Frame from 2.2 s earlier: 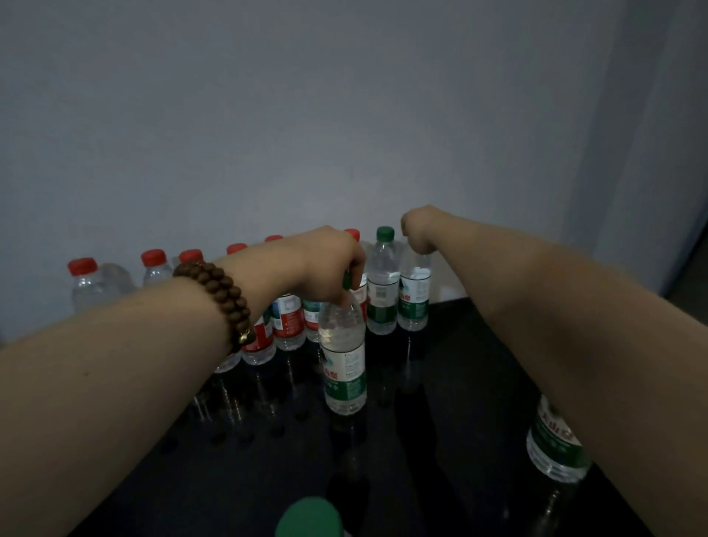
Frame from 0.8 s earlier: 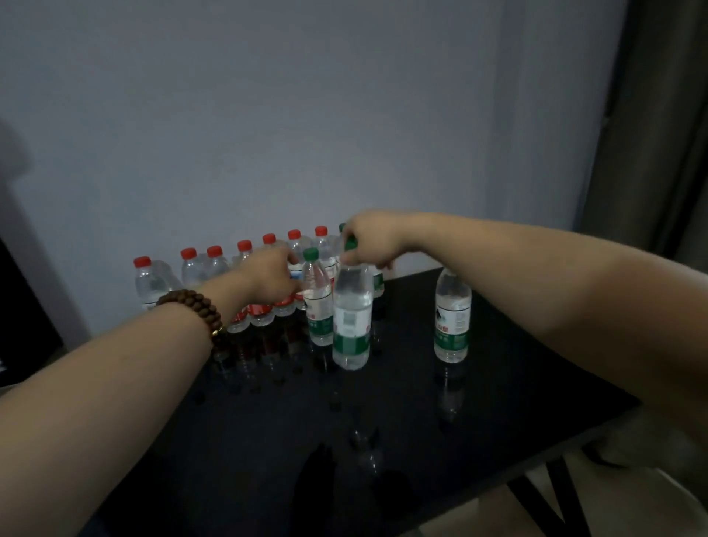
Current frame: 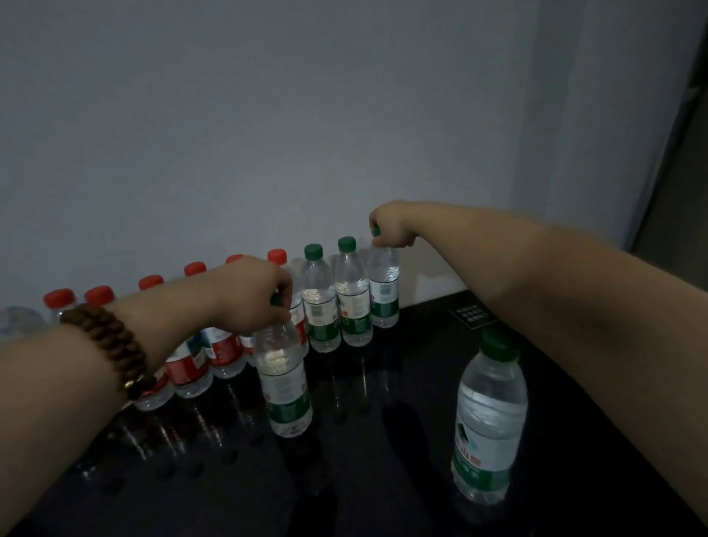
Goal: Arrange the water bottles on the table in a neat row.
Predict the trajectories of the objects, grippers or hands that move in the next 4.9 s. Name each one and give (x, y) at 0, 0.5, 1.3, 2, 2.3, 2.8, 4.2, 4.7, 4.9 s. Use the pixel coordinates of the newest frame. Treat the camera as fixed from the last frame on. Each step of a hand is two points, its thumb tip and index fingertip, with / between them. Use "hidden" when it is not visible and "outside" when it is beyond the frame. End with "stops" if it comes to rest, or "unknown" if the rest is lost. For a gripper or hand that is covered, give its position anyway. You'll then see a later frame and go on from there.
green-capped water bottle: (282, 369) (340, 350) (408, 290) (413, 294) (413, 294) (405, 277) (387, 286) hidden hidden
green-capped water bottle: (489, 421) (489, 421) (489, 421) (476, 355) (459, 310) (436, 272) (413, 281) hidden hidden
left hand: (290, 314)/(284, 308) (353, 304)/(346, 291) (416, 246)/(410, 242) (385, 410)/(377, 378) (420, 376)/(396, 352) (407, 316)/(394, 326) (149, 461)/(147, 464) (8, 477)/outside (34, 439)/outside
right hand: (377, 239)/(391, 238) (372, 247)/(371, 218) (513, 312)/(476, 316) (452, 391)/(478, 350) (442, 345)/(462, 318) (429, 304)/(438, 286) (227, 394)/(241, 397) (68, 449)/(86, 427) (63, 430)/(85, 407)

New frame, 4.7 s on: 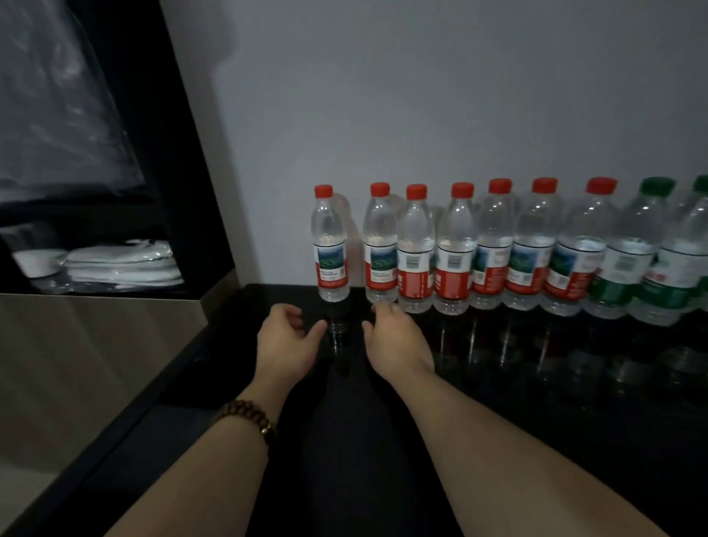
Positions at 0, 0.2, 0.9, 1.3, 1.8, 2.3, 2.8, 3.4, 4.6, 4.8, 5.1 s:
red-capped water bottle: (381, 244) (381, 244) (381, 244) (381, 244) (381, 244) (381, 244) (381, 244) (376, 239) (362, 239) stops
left hand: (323, 324)/(300, 312) (331, 304)/(305, 293) (344, 279)/(319, 279) (348, 278)/(322, 271) (332, 275)/(316, 265) (334, 275)/(315, 259) (336, 281)/(318, 263) (342, 285)/(322, 263) (349, 283)/(321, 267) stops
right hand: (365, 319)/(373, 308) (357, 304)/(369, 292) (376, 292)/(378, 294) (379, 292)/(374, 299) (368, 292)/(366, 285) (367, 294)/(364, 291) (373, 298)/(372, 309) (371, 296)/(370, 306) (365, 291)/(367, 284) (353, 303)/(373, 277) (357, 295)/(365, 286)

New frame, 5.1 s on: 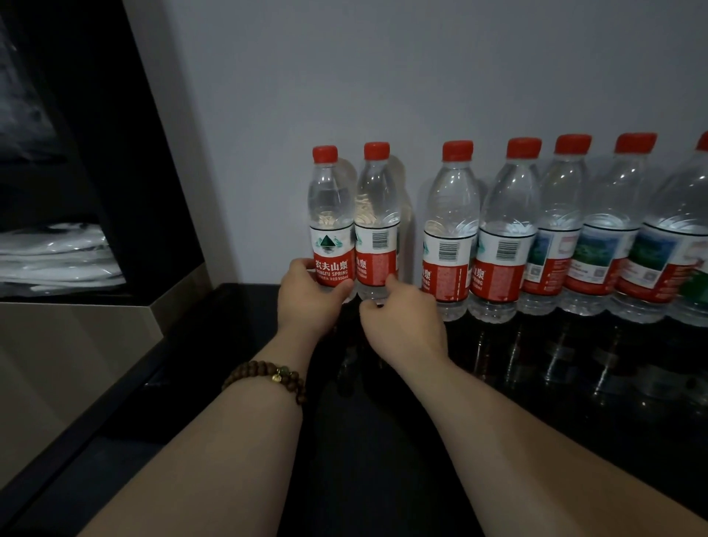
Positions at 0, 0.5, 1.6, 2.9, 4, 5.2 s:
red-capped water bottle: (450, 231) (450, 231) (450, 231) (449, 232) (427, 223) (436, 223)
red-capped water bottle: (507, 231) (507, 231) (507, 231) (510, 231) (484, 224) (488, 222)
left hand: (351, 282)/(317, 264) (350, 281)/(315, 262) (347, 280)/(311, 262) (464, 302)/(415, 300) (429, 278)/(411, 272) (444, 274)/(433, 254)
right hand: (370, 298)/(379, 285) (360, 309)/(390, 266) (366, 304)/(383, 268) (500, 314)/(524, 298) (491, 286)/(488, 295) (485, 289)/(486, 279)

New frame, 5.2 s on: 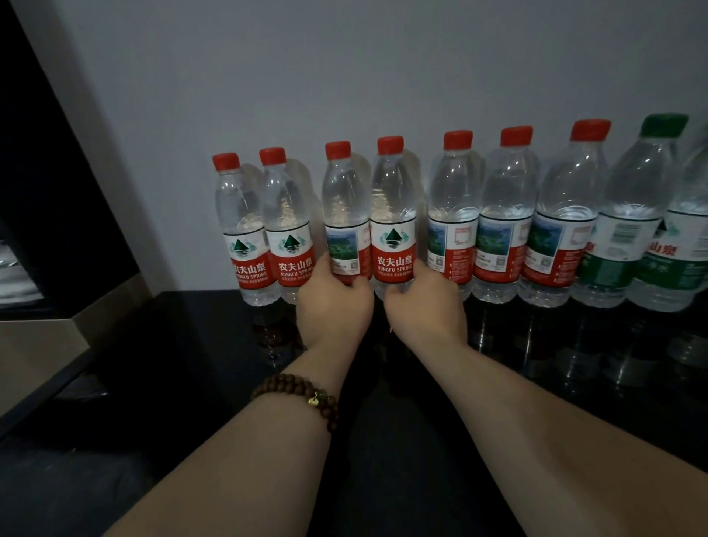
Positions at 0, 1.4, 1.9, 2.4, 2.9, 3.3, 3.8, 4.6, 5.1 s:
red-capped water bottle: (346, 223) (347, 222) (347, 223) (340, 222) (333, 222) stops
red-capped water bottle: (393, 219) (394, 219) (395, 219) (387, 219) (379, 220) stops
left hand: (357, 272)/(347, 252) (359, 280)/(336, 249) (355, 275)/(331, 251) (358, 268)/(343, 284) (343, 268)/(336, 285) (347, 271)/(344, 287) (343, 270)/(337, 284) (340, 266)/(267, 270) (340, 265)/(265, 272)
right hand: (395, 283)/(400, 274) (396, 278)/(407, 270) (396, 278)/(405, 268) (393, 282)/(398, 261) (386, 284)/(396, 253) (397, 284)/(396, 285) (396, 285)/(393, 280) (384, 283)/(377, 281) (383, 286)/(375, 287)

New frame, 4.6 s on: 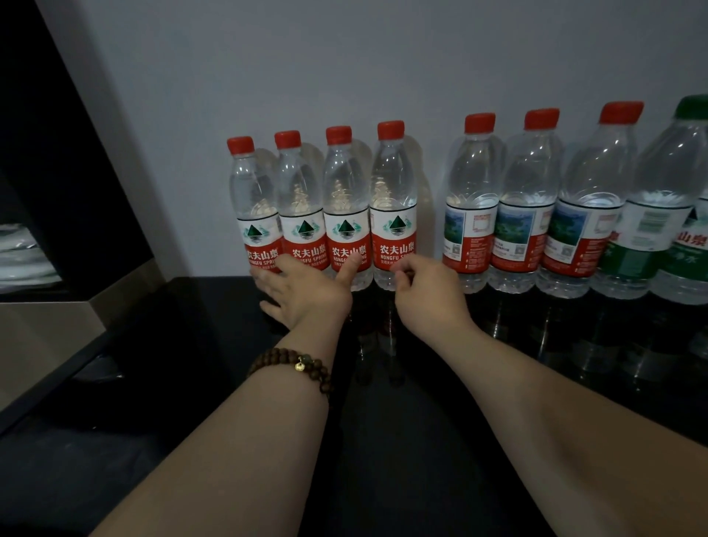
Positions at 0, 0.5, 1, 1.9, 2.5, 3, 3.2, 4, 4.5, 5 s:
left hand: (354, 253)/(280, 257) (354, 253)/(278, 259) (376, 232)/(353, 230) (430, 291)/(433, 250) (428, 301)/(430, 260) (441, 300)/(446, 250) (440, 300)/(441, 248) (433, 299)/(442, 247) (436, 304)/(445, 245) (430, 292)/(436, 250)
right hand: (399, 271)/(392, 269) (397, 274)/(389, 275) (455, 242)/(449, 243) (496, 287)/(477, 280) (496, 266)/(485, 261) (493, 274)/(476, 275) (490, 272)/(476, 253) (482, 280)/(466, 265) (488, 274)/(475, 254) (491, 273)/(475, 257)

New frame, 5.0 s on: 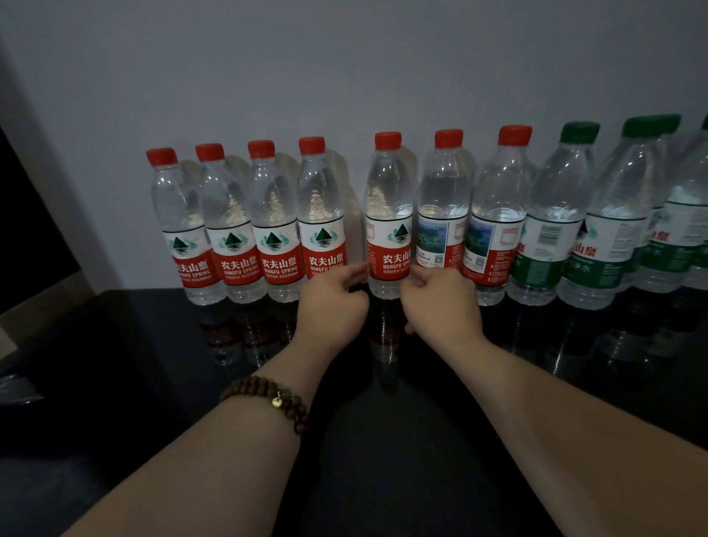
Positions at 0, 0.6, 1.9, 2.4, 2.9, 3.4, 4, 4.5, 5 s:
red-capped water bottle: (388, 216) (388, 215) (367, 216) stops
left hand: (356, 302)/(364, 260) (363, 310)/(369, 260) (322, 268)/(327, 276) (393, 290)/(404, 282) (409, 319)/(420, 285) (419, 307)/(417, 270) (419, 306)/(421, 261) (417, 306)/(425, 260) (426, 299)/(424, 258)
right hand: (411, 283)/(402, 267) (407, 283)/(404, 266) (399, 302)/(386, 263) (457, 275)/(444, 255) (479, 288)/(458, 268) (468, 299)/(455, 268) (466, 311)/(447, 271) (457, 313)/(440, 258) (466, 304)/(445, 257)

